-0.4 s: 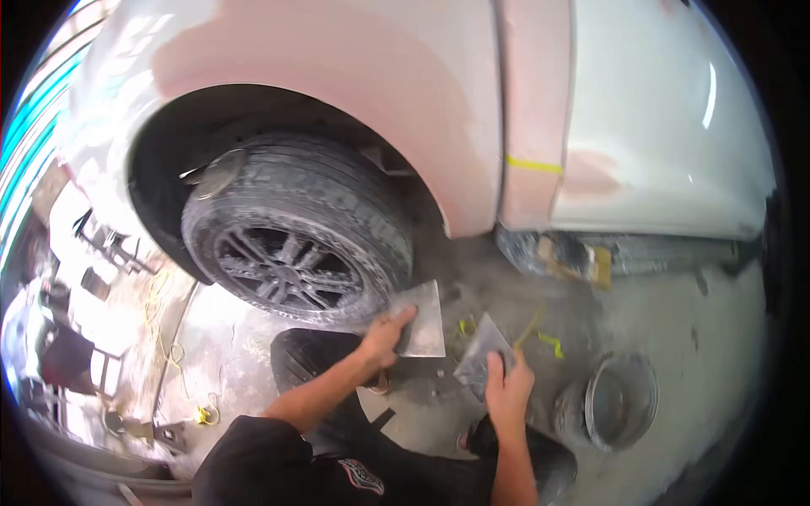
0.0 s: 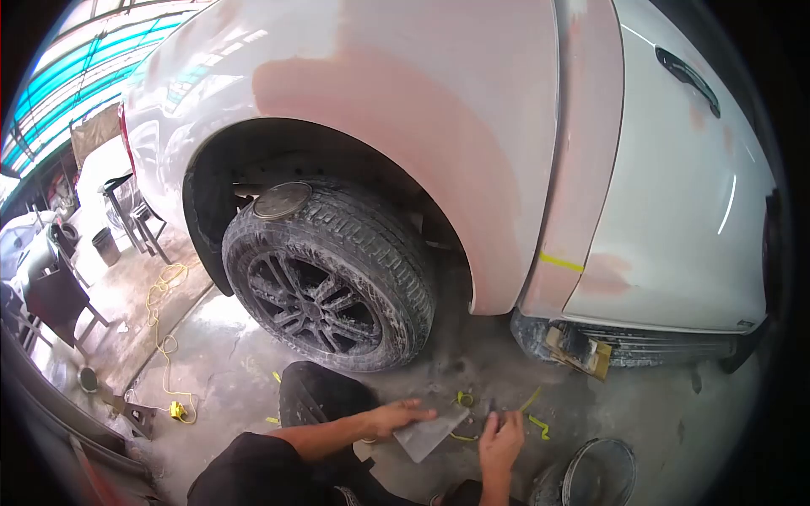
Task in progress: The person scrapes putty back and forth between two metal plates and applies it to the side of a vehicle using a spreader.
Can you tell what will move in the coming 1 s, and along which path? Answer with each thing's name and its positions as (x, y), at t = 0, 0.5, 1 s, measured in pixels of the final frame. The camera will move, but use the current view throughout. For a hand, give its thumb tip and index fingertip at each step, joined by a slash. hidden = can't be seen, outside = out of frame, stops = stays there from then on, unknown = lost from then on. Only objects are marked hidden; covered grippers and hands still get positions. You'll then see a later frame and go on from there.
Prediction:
metal putty plate: (428, 433) (449, 409) (451, 414)
metal putty plate: (491, 414) (466, 402) (469, 402)
left hand: (433, 408)/(436, 413) (442, 387)/(460, 387) (455, 388)/(465, 385)
right hand: (494, 417)/(498, 418) (460, 417)/(466, 404) (461, 420)/(469, 409)

